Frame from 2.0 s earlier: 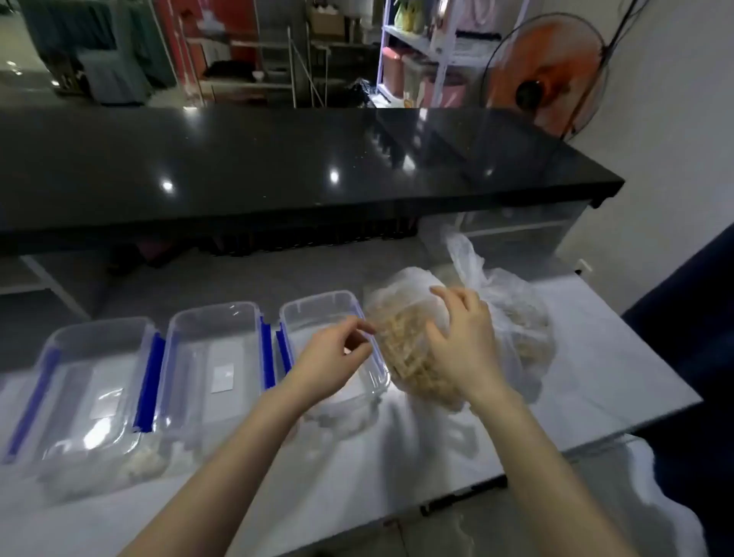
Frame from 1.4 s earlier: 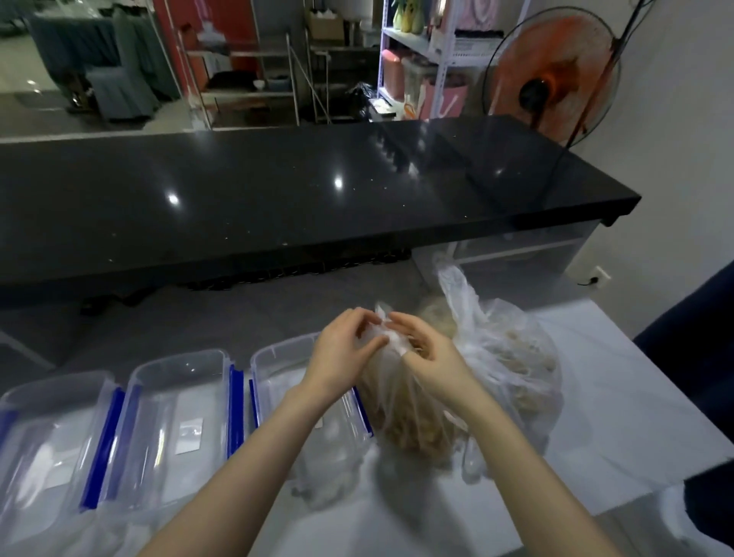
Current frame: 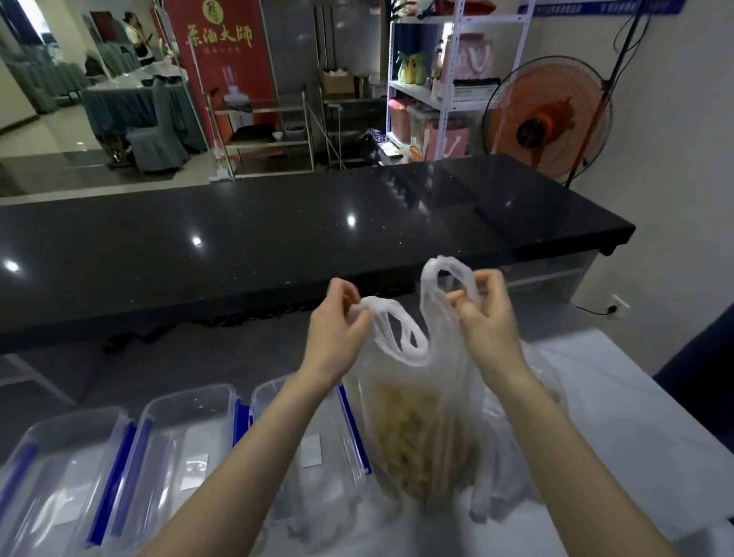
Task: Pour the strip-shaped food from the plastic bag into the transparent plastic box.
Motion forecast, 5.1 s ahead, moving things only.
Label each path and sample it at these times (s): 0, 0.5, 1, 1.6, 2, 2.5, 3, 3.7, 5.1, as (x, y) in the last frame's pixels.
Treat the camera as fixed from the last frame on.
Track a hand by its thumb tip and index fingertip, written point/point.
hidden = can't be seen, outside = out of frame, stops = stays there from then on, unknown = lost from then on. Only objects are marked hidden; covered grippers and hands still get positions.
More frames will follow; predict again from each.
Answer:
thin translucent plastic bag: (419, 404) (412, 411) (415, 425) (421, 420) (411, 430) (408, 376) (262, 381) (250, 414) (292, 429)
yellow food strips: (420, 439) (416, 437) (416, 452) (419, 449) (404, 448) (410, 405) (261, 419) (252, 442) (302, 453)
left hand: (365, 308)/(361, 304) (367, 311)/(382, 292) (393, 326)/(387, 316) (398, 390)/(390, 375) (382, 370)/(378, 384) (376, 360)/(371, 342) (199, 358)/(207, 367) (208, 337)/(210, 333) (253, 378)/(259, 374)
right hand: (452, 295)/(458, 284) (397, 298)/(404, 320) (376, 354)/(377, 312) (440, 338)/(423, 320) (400, 384)/(413, 377) (391, 287)/(388, 292) (250, 284)/(256, 296) (271, 388)/(286, 373) (284, 401)/(281, 368)

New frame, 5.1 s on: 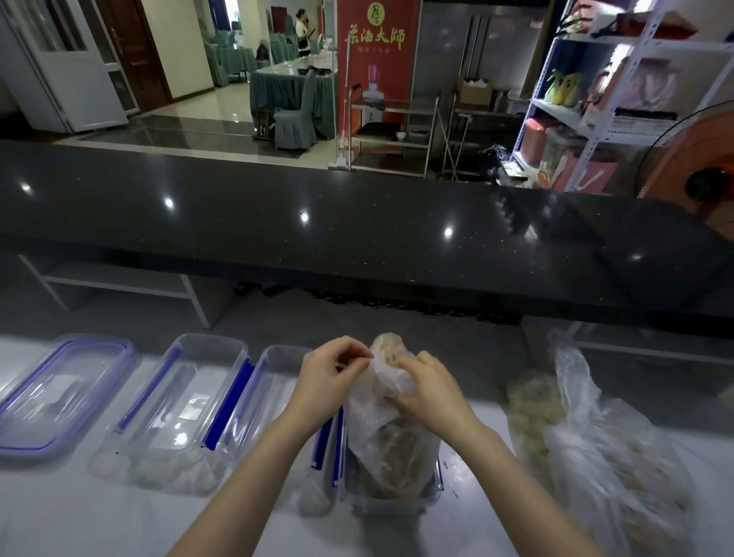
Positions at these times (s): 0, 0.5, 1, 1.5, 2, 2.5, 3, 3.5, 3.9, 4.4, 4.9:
thin translucent plastic bag: (388, 419) (390, 424) (390, 405) (395, 418) (380, 413) (393, 397) (393, 411) (396, 394) (396, 397) (409, 372) (404, 359)
yellow food strips: (392, 446) (382, 440) (380, 442) (382, 456) (385, 473) (382, 462) (383, 475) (379, 471) (384, 449) stops
left hand: (366, 360)/(373, 358) (364, 401)/(366, 391) (360, 334)/(364, 328) (389, 433)/(382, 376) (376, 360)/(383, 353) (383, 409)/(379, 366) (371, 377)/(377, 368) (377, 408)/(375, 371) (367, 373)/(376, 384) (387, 408)/(391, 369) (383, 361)/(364, 324)
right hand: (384, 390)/(387, 359) (410, 397)/(401, 361) (405, 372)/(402, 352) (432, 373)/(416, 361) (359, 425)/(372, 367) (399, 354)/(398, 356) (378, 415)/(387, 397) (407, 360)/(403, 358) (388, 397)/(395, 386) (426, 323)/(426, 317) (406, 363)/(416, 371)

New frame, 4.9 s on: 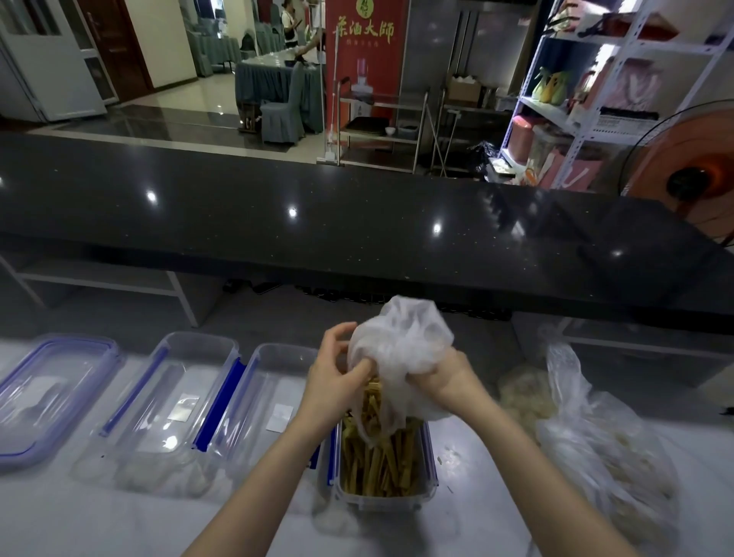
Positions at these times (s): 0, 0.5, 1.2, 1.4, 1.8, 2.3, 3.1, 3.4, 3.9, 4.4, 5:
thin translucent plastic bag: (400, 356) (408, 355) (397, 372) (383, 358) (388, 352) (426, 328) stops
yellow food strips: (382, 454) (382, 454) (382, 454) (382, 454) (382, 454) (382, 454) (372, 424) (360, 422) (356, 425) (360, 422) (399, 430)
left hand: (379, 359)/(360, 322) (396, 372)/(395, 334) (418, 406)/(400, 323) (382, 359)/(381, 333) (387, 345)/(374, 313) (398, 406)/(388, 362) (370, 417)/(361, 370) (365, 437)/(364, 391) (345, 431)/(357, 404) (357, 446)/(363, 420) (396, 425)/(381, 391)
right hand: (402, 360)/(413, 368) (402, 360)/(405, 351) (401, 355)/(405, 345) (388, 346)/(394, 320) (406, 347)/(406, 333) (428, 331)/(457, 330) (401, 427)/(394, 389) (386, 433)/(394, 392) (393, 439)/(387, 417) (373, 415)/(373, 389) (409, 430)/(406, 391)

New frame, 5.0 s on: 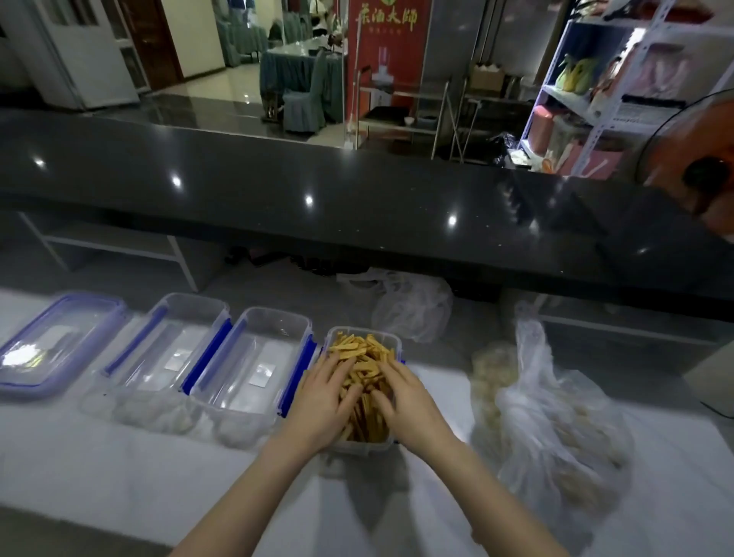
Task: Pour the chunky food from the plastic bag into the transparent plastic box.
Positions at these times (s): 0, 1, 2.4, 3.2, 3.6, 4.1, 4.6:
white translucent plastic bag: (562, 448) (535, 436) (469, 411) (485, 413) (485, 415) (490, 427) (476, 432)
left hand: (361, 380)/(354, 353) (547, 392)/(536, 368) (484, 353)/(475, 331) (481, 312)/(480, 305) (447, 313)/(452, 308) (489, 369)/(471, 334) (441, 361)/(450, 360)
right hand: (373, 386)/(374, 352) (558, 386)/(550, 368) (526, 347)/(527, 337) (525, 326)/(526, 301) (533, 331)/(524, 310) (507, 331)/(508, 346) (488, 372)/(474, 343)

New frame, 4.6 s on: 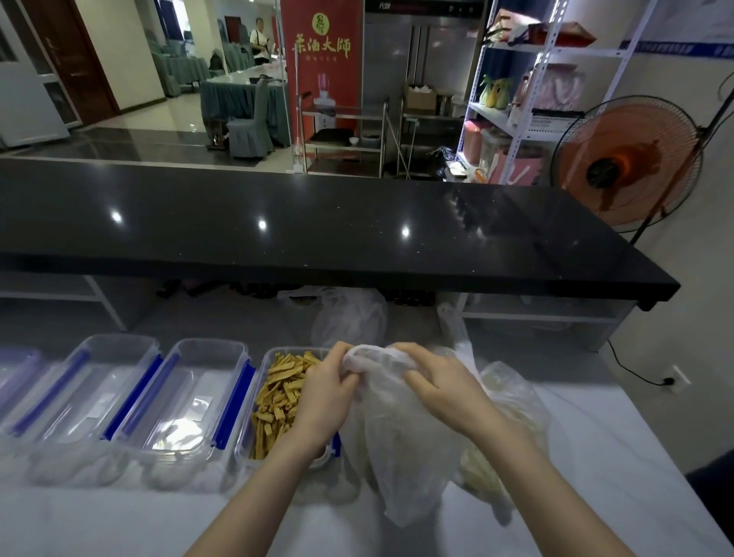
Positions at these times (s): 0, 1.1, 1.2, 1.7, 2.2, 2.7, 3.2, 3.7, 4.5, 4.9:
white translucent plastic bag: (401, 431) (259, 328) (225, 327) (145, 317) (163, 342) (165, 341) (145, 383) (185, 399) (165, 358) (166, 347)
brown ginger-like food chunks: hidden hidden hidden (162, 368) hidden hidden hidden hidden hidden (188, 387)
left hand: (361, 367)/(369, 366) (235, 341)/(226, 314) (207, 337)/(199, 316) (99, 305)/(101, 319) (100, 298)/(92, 289) (107, 300)/(107, 280) (120, 309)/(127, 286) (146, 391)/(158, 357) (145, 349)/(133, 301) (135, 320)/(131, 306)
right hand: (401, 372)/(387, 345) (244, 261)/(253, 277) (194, 256)/(202, 274) (136, 262)/(143, 279) (162, 338)/(191, 329) (159, 347)/(220, 295) (128, 341)/(148, 289) (176, 401)/(194, 389) (173, 312)/(173, 307) (167, 311)/(176, 271)

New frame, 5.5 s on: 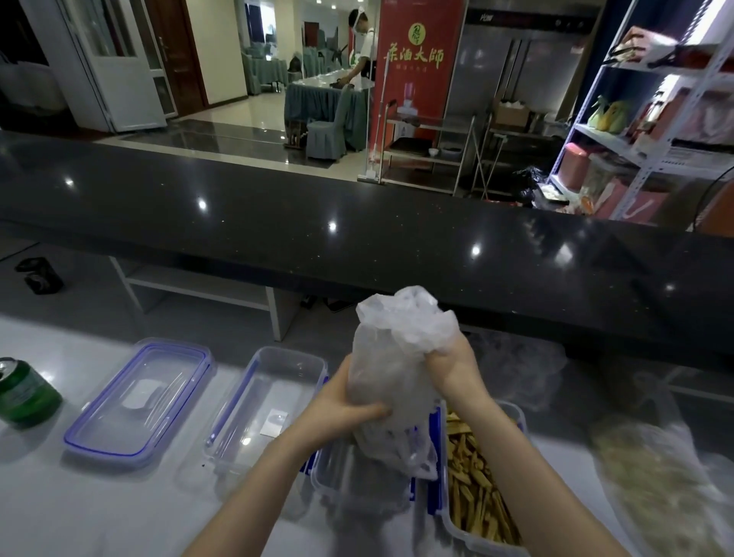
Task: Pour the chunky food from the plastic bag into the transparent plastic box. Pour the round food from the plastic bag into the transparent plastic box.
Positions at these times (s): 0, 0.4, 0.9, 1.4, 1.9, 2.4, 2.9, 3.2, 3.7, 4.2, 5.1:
white translucent plastic bag: (399, 373) (394, 360) (389, 399) (404, 413) (434, 373) (437, 361) (431, 354) stops
brown ginger-like food chunks: (365, 444) (363, 458) (363, 458) (363, 458) (363, 458) (363, 458) (375, 432) (363, 432) (383, 442) stops
plastic bag of round food: (656, 482) (656, 482) (656, 482) (656, 482) (656, 482) (656, 482) (656, 482) (656, 482) (656, 482) (656, 482) (697, 554)
left hand: (389, 405)/(374, 351) (359, 368)/(353, 342) (387, 370)/(384, 354) (400, 377)/(391, 384) (414, 345)/(417, 335) (387, 362)/(384, 340) (379, 452)/(382, 419) (366, 444)/(358, 394) (383, 431)/(371, 394) (570, 452)/(571, 444) (672, 471)/(671, 472)
right hand: (412, 325)/(414, 324) (399, 356)/(418, 330) (377, 412)/(385, 370) (418, 388)/(420, 365) (435, 376)/(479, 330) (465, 357)/(485, 359) (395, 407)/(387, 383) (371, 443)/(367, 398) (410, 447)/(417, 405) (641, 478)/(627, 460) (702, 490)/(690, 478)

